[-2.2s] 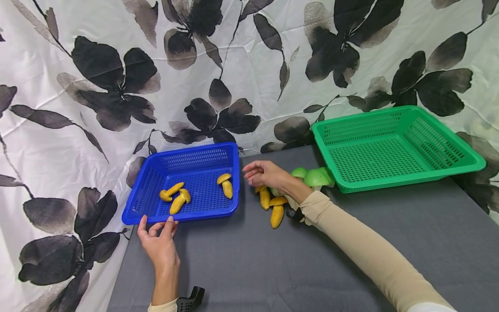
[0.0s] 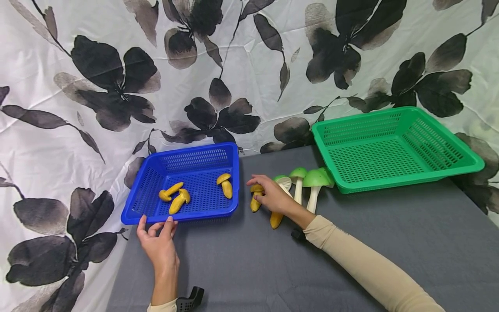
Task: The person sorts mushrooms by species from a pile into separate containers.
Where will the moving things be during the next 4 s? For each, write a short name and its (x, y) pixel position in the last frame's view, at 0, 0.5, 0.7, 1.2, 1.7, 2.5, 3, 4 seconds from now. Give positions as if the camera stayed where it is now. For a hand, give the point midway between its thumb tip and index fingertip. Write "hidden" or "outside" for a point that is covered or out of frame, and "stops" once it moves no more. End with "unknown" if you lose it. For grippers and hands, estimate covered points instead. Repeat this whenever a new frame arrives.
yellow toy mushroom: (256, 198) (254, 205) (255, 205) (254, 206) (253, 209) (253, 209) (253, 208) (254, 201)
right hand: (256, 191) (255, 195) (256, 196) (256, 198) (254, 201) (254, 203) (254, 202) (258, 193)

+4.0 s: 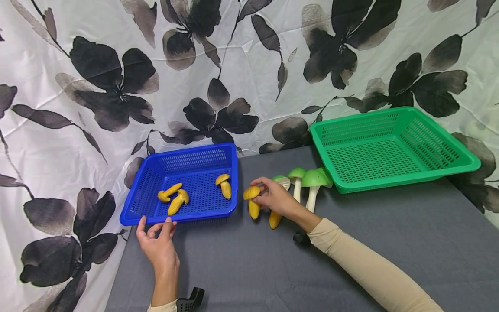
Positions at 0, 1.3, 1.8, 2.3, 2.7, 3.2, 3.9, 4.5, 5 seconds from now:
yellow toy mushroom: (253, 202) (251, 180) (242, 173) (234, 168) (227, 167) (223, 167) (192, 198) stops
right hand: (257, 194) (254, 172) (246, 164) (239, 160) (231, 160) (226, 159) (225, 157) (237, 163) (246, 166)

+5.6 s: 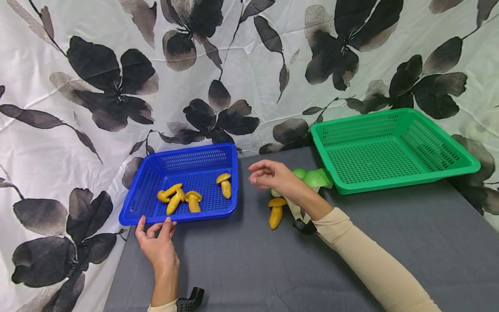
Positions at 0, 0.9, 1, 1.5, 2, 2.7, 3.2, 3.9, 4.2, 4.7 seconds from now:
yellow toy mushroom: (276, 213) (276, 213) (276, 213) (276, 213) (271, 213) (269, 216) (267, 218) (267, 220) stops
right hand: (256, 175) (271, 200) (272, 202) (274, 208) (275, 205) (276, 207) (272, 210) (271, 215) stops

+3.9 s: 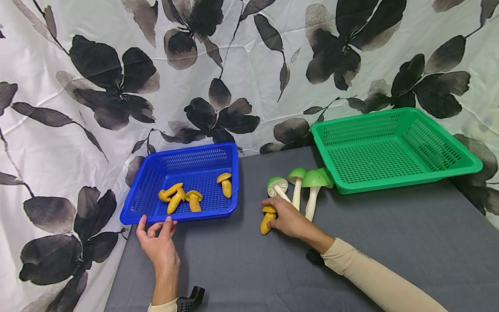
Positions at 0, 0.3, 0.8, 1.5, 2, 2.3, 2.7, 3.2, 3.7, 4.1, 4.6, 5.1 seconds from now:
yellow toy mushroom: (267, 220) (269, 222) (268, 223) (267, 213) (265, 204) (264, 198) (258, 190) (249, 184) (241, 180) (233, 176) (226, 175) (221, 176)
right hand: (271, 215) (271, 215) (269, 213) (270, 203) (269, 192) (267, 186) (262, 178) (255, 172) (246, 167) (239, 165) (231, 164) (225, 165)

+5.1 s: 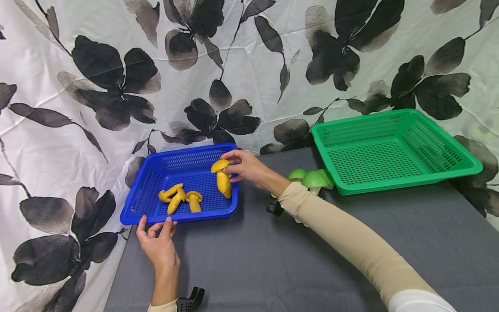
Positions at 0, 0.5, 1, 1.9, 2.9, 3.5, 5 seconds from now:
yellow toy mushroom: (222, 176) (198, 185) stops
left hand: (161, 217) (161, 217) (161, 217) (163, 204) (213, 175) (242, 175) (287, 196)
right hand: (226, 165) (224, 165) (228, 165) (246, 160) (334, 150) (400, 160) (447, 172)

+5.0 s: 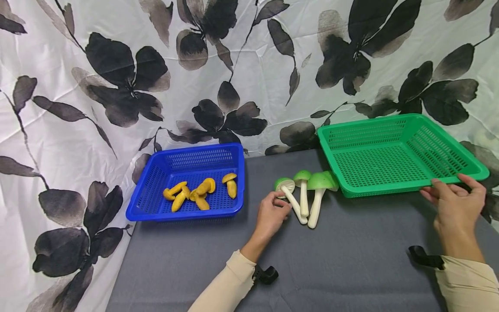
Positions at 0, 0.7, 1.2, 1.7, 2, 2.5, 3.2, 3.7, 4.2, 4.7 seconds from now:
green-capped toy mushroom with white stem: (292, 199) (292, 198) (291, 197) (287, 195) (285, 191) (287, 181) (295, 166) (306, 159) (319, 151) (327, 147)
left hand: (294, 200) (299, 197) (297, 197) (291, 194) (289, 189) (292, 179) (300, 166) (311, 157) (325, 148) (332, 144)

